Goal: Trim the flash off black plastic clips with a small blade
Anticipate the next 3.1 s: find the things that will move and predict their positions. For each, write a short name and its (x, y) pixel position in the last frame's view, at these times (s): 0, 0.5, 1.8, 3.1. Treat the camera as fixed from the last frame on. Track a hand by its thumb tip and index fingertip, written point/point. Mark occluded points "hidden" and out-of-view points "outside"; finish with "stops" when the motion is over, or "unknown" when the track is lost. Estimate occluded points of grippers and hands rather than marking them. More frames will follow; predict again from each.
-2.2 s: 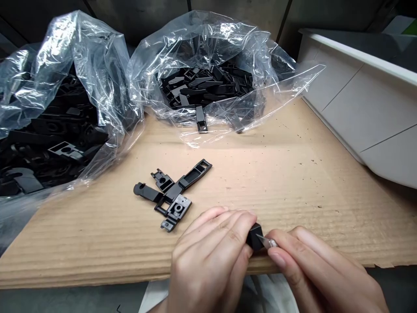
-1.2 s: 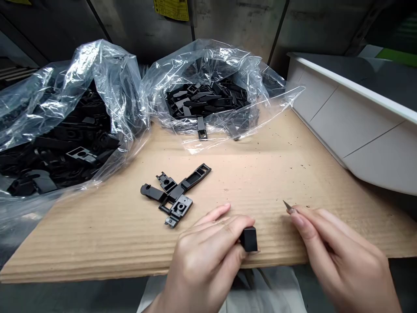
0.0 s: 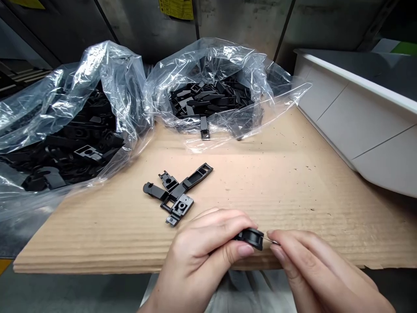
black plastic clip: (250, 238) (252, 244) (248, 236) (254, 251)
left hand: (254, 242)/(267, 234) (248, 248)/(267, 239) (250, 241)/(264, 242) (235, 254)/(266, 250)

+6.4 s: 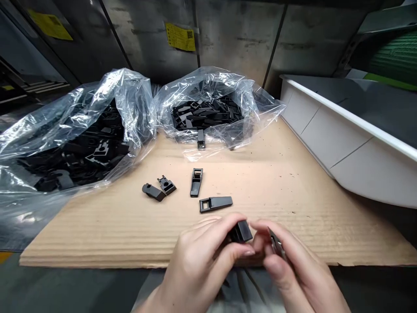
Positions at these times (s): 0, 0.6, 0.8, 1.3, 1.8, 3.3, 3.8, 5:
small metal blade: hidden (253, 240) (254, 241) (254, 250) (254, 251) (258, 241) hidden (260, 249)
black plastic clip: (241, 231) (238, 230) (238, 229) (237, 236) (241, 238) (235, 239) (233, 241) (236, 243)
left hand: (247, 241)/(252, 223) (231, 238)/(242, 225) (233, 239)/(243, 225) (231, 241)/(241, 227) (232, 242)/(244, 230) (246, 242)/(251, 236) (250, 248)/(250, 239) (248, 243)/(245, 243)

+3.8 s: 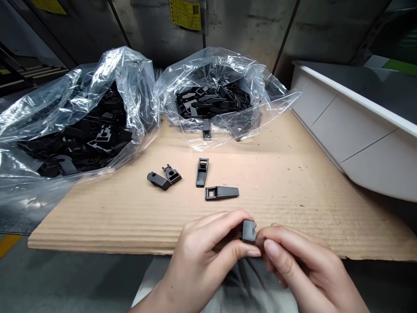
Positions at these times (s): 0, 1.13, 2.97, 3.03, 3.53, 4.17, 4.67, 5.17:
small metal blade: hidden (268, 239) hidden hidden hidden (265, 236) (262, 254) (264, 248)
black plastic clip: (246, 231) (247, 235) (247, 237) (245, 236) (247, 234) (246, 233) (249, 250) (251, 247)
left hand: (261, 239)/(261, 230) (257, 234)/(254, 234) (247, 242)/(267, 236) (245, 240)/(265, 235) (247, 240)/(265, 236) (247, 239)/(263, 235) (246, 250)/(266, 250) (246, 246)/(266, 243)
right hand: (267, 243)/(257, 255) (271, 258)/(260, 238) unknown

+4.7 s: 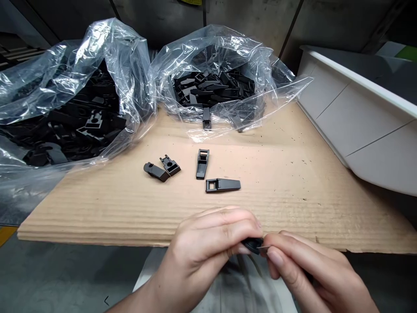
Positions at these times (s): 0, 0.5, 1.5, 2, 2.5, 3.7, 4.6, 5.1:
small metal blade: (265, 248) (266, 242) (277, 265) (290, 265) (304, 266) (269, 235) hidden hidden
black plastic clip: (252, 244) (254, 241) (258, 245) (253, 230) (256, 235) (250, 231) (257, 238) (260, 242)
left hand: (249, 244)/(270, 244) (249, 240)/(270, 237) (246, 241)/(274, 241) (247, 233)/(266, 225) (248, 233)/(267, 228) (249, 234)/(263, 238) (237, 237)/(257, 229) (248, 245)/(263, 235)
right hand: (277, 252)/(268, 270) (275, 251)/(273, 266) (258, 255)/(268, 292) unknown

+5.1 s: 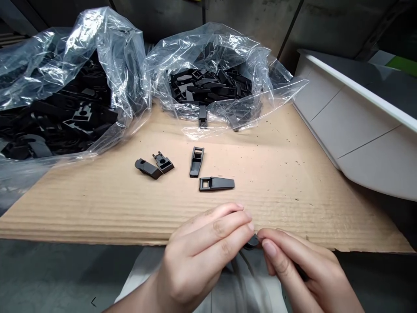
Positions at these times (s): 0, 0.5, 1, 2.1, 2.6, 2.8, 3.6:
small metal blade: hidden hidden (268, 240) (286, 261) (277, 250) (272, 248) (286, 249)
black plastic clip: (251, 242) (251, 246) (242, 227) (240, 223) (245, 221) (247, 220) (245, 226)
left hand: (239, 245)/(254, 235) (234, 243)/(256, 237) (234, 218)/(254, 224) (233, 216)/(251, 222) (235, 217)/(252, 222) (237, 220)/(249, 220) (236, 229)/(256, 222)
right hand: (267, 252)/(261, 266) (256, 271)/(262, 305) (273, 258)/(257, 239) (264, 239)/(258, 233) (259, 233)/(257, 228) (257, 233)/(254, 229) (264, 238)/(260, 225)

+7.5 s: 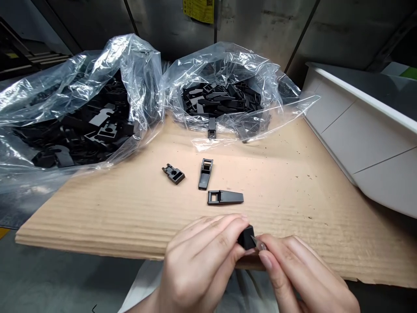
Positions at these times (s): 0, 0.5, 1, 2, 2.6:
small metal blade: hidden (287, 244) (260, 254) (261, 266) (289, 262)
black plastic clip: (246, 237) (247, 247) (249, 251) (251, 260) (253, 268)
left hand: (233, 239)/(248, 226) (237, 249)/(246, 232) (237, 252)/(251, 238) (245, 257)/(256, 240) (254, 272)/(264, 251)

